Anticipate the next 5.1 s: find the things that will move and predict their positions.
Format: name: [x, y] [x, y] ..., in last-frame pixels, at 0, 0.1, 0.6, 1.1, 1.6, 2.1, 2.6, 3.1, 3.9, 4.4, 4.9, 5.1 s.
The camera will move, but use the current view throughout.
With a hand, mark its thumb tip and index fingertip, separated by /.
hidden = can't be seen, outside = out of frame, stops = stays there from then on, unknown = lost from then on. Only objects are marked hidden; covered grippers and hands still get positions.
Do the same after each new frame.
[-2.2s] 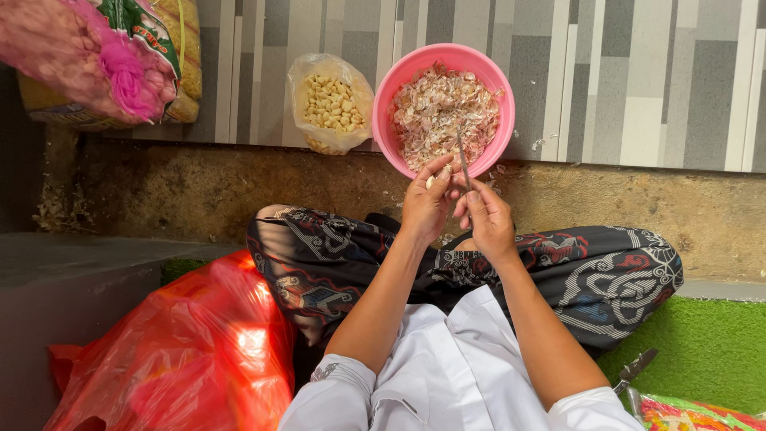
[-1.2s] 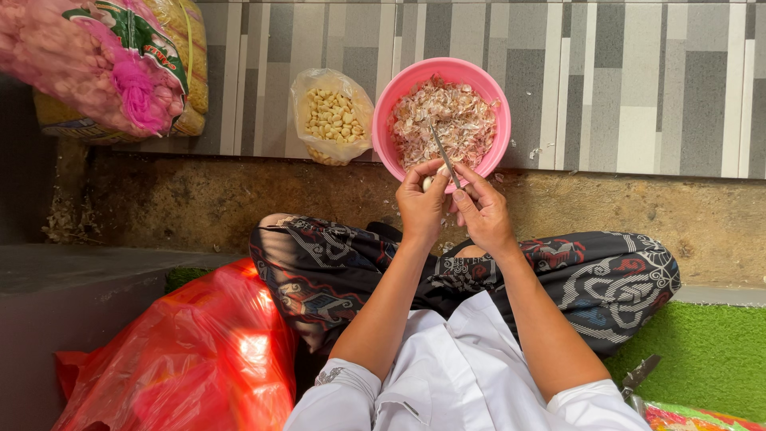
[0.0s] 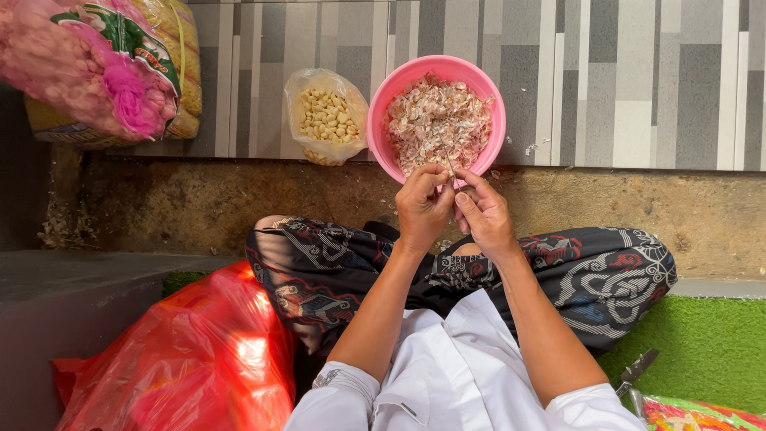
small kitchen knife: [454, 177] [454, 178] [454, 168] [457, 178] [446, 167] [452, 167] [455, 170] [443, 168] [448, 170] [456, 166] [465, 158] [469, 154]
garlic clove: [448, 177] [450, 176] [447, 177] [446, 184] [443, 171] [448, 177] [445, 177] [443, 176] [446, 181] [446, 177] [439, 176] [401, 167]
left hand: [450, 179]/[446, 177] [452, 181]/[447, 177] [442, 182]/[444, 170] [444, 193]/[447, 176] [445, 181]/[441, 162] [450, 187]/[447, 171] [446, 187]/[445, 171] [447, 186]/[445, 170] [446, 186]/[447, 173] [443, 181]/[445, 166] [436, 181]/[440, 167] [400, 162]/[404, 163]
right hand: [459, 197]/[455, 173] [460, 195]/[456, 173] [468, 197]/[455, 176] [468, 198]/[459, 177] [455, 195]/[449, 167] [464, 193]/[453, 175] [468, 193]/[453, 175] [458, 199]/[448, 178] [461, 195]/[450, 178] [467, 188]/[458, 171] [472, 184]/[467, 163] [477, 183]/[472, 163]

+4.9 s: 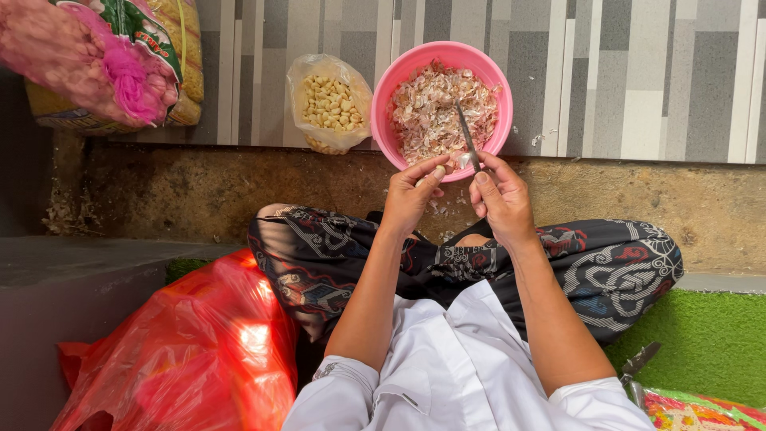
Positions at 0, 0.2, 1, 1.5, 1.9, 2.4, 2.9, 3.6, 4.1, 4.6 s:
small kitchen knife: [472, 150] [475, 146] [480, 137] [472, 143] [478, 157] [467, 173] [457, 179] [460, 178] stops
pink plastic bowl of garlic skins: [442, 110] [442, 110] [442, 110] [438, 112] [438, 119] [434, 137] stops
garlic clove: [444, 168] [406, 158] hidden hidden hidden hidden hidden hidden hidden hidden
garlic clove: [417, 177] [414, 176] [404, 171] [434, 173] [435, 174] [438, 174] [442, 167] [451, 174] [454, 179] [456, 179]
left hand: [441, 172]/[446, 159] [405, 153]/[409, 154] [411, 175]/[409, 155] [436, 176]/[436, 172] [434, 189]/[433, 186] [441, 177]/[440, 166] [444, 176]/[442, 157] [449, 184]/[446, 167] [455, 188]/[454, 172] [456, 187]/[454, 171]
right hand: [478, 176]/[473, 154] [482, 174]/[478, 155] [485, 156]/[487, 151] [476, 162]/[474, 141] [482, 176]/[475, 166] [467, 191]/[464, 169] [458, 193]/[455, 168] [466, 199]/[460, 170] [473, 201]/[464, 180] [468, 196]/[462, 186]

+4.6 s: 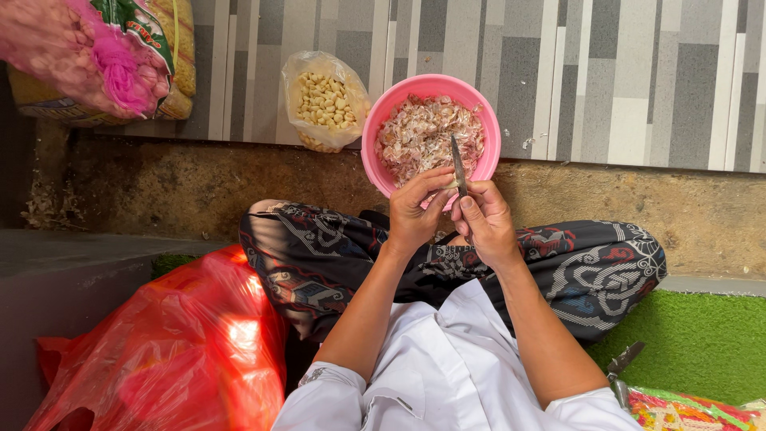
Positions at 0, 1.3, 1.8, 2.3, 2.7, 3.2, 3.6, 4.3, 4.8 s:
small kitchen knife: [461, 180] [451, 171] [453, 172] [456, 176] [453, 176] [444, 179] [444, 180] [444, 176] [459, 168]
garlic clove: [454, 183] [447, 175] [449, 176] [447, 182] [450, 189] [439, 183] [438, 184] [437, 182] [366, 130]
garlic clove: hidden hidden hidden hidden hidden hidden hidden [413, 190] [401, 166]
left hand: [454, 191]/[452, 175] [442, 178]/[446, 177] [446, 181]/[448, 175] [439, 182]/[442, 176] [440, 186]/[445, 185] [438, 183]/[441, 177] [436, 185]/[441, 180] [438, 187]/[437, 162] [366, 132]/[362, 122]
right hand: [465, 200]/[459, 190] [457, 195]/[452, 171] [458, 194]/[453, 173] [465, 194]/[453, 178] [462, 193]/[450, 178] [458, 200]/[447, 184] [460, 201]/[446, 185] [457, 197]/[445, 179] [467, 188]/[459, 169]

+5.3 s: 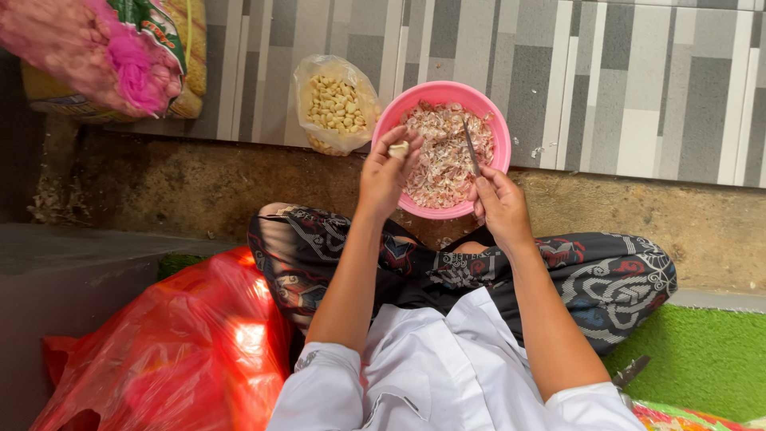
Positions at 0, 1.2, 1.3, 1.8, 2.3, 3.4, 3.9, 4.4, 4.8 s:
small kitchen knife: [474, 162] [513, 162] [514, 161] [464, 177] [464, 177] [472, 184] [471, 181] [461, 176] [446, 183]
garlic clove: [399, 150] [476, 192] [476, 191] [449, 176] [454, 183] [465, 188] [467, 188] [447, 176] [441, 187]
left hand: [401, 151]/[405, 131] [469, 196]/[475, 182] [466, 194]/[472, 179] [444, 177]/[442, 165] [454, 182]/[451, 170] [463, 195]/[462, 181] [462, 200]/[463, 186] [441, 175]/[449, 173] [421, 173]/[438, 176]
right hand: [479, 180]/[472, 168] [486, 186]/[481, 182] [487, 185]/[482, 181] [471, 194]/[463, 169] [470, 195]/[462, 171] [478, 197]/[465, 179] [477, 194]/[464, 184] [463, 194]/[457, 182] [448, 201]/[450, 180]

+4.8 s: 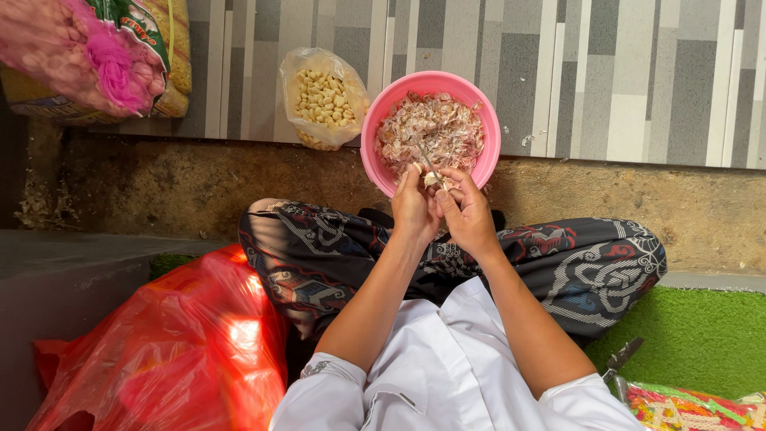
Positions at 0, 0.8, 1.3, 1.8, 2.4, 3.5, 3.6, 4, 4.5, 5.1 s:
small kitchen knife: [436, 175] [455, 164] [447, 171] [446, 172] [453, 171] [452, 172] [453, 170] [454, 173] [451, 171] [468, 161]
garlic clove: [431, 180] [439, 174] [443, 173] [444, 176] [449, 183] [448, 179] [448, 178] [445, 177] [445, 174] [437, 172]
left hand: [410, 166]/[427, 168] [439, 173]/[442, 164] [441, 176]/[441, 164] [442, 179]/[442, 167] [448, 183]/[447, 174] [447, 182]/[443, 174] [447, 182]/[444, 175] [443, 180]/[443, 172] [446, 179]/[442, 167] [440, 177]/[435, 164]
right hand: [438, 193]/[440, 172] [464, 184]/[457, 158] [456, 192]/[448, 171] [456, 195]/[449, 171] [458, 189]/[451, 173] [455, 191]/[448, 176] [457, 192]/[449, 174] [461, 193]/[450, 172] [456, 195]/[449, 171] [469, 182]/[464, 159]

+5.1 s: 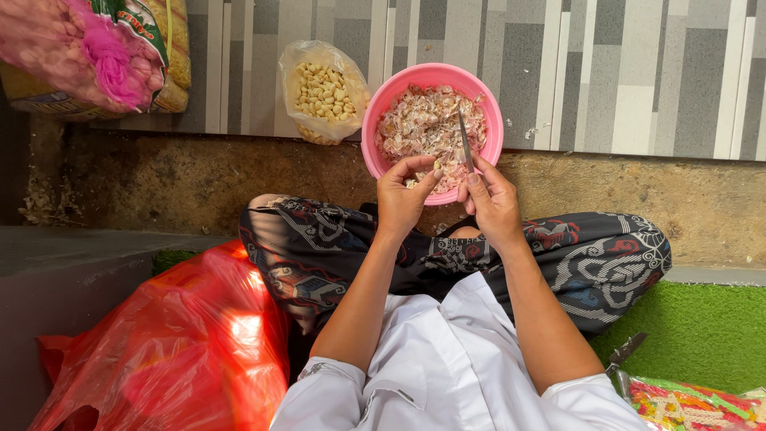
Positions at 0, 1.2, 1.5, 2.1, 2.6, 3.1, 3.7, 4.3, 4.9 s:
small kitchen knife: [468, 156] [449, 166] [456, 162] [450, 158] [456, 154] [456, 163] stops
garlic clove: [437, 166] [443, 175] [420, 157] [428, 163] hidden hidden hidden hidden hidden
garlic clove: [412, 183] [415, 183] [395, 166] hidden hidden [424, 160] [439, 169] [443, 174] [440, 178]
left hand: [439, 171]/[434, 158] [440, 179]/[439, 169] [421, 157]/[422, 151] [427, 165]/[430, 161] [341, 118]/[336, 109] [423, 164]/[425, 147] [442, 173]/[446, 160] [448, 182]/[448, 164] [441, 182]/[453, 165]
right hand: [469, 176]/[464, 153] [457, 186]/[453, 168] [462, 182]/[458, 167] [458, 181]/[452, 165] [461, 176]/[457, 162] [453, 179]/[453, 151] [455, 186]/[447, 161] [456, 187]/[449, 169] [463, 185]/[452, 175]

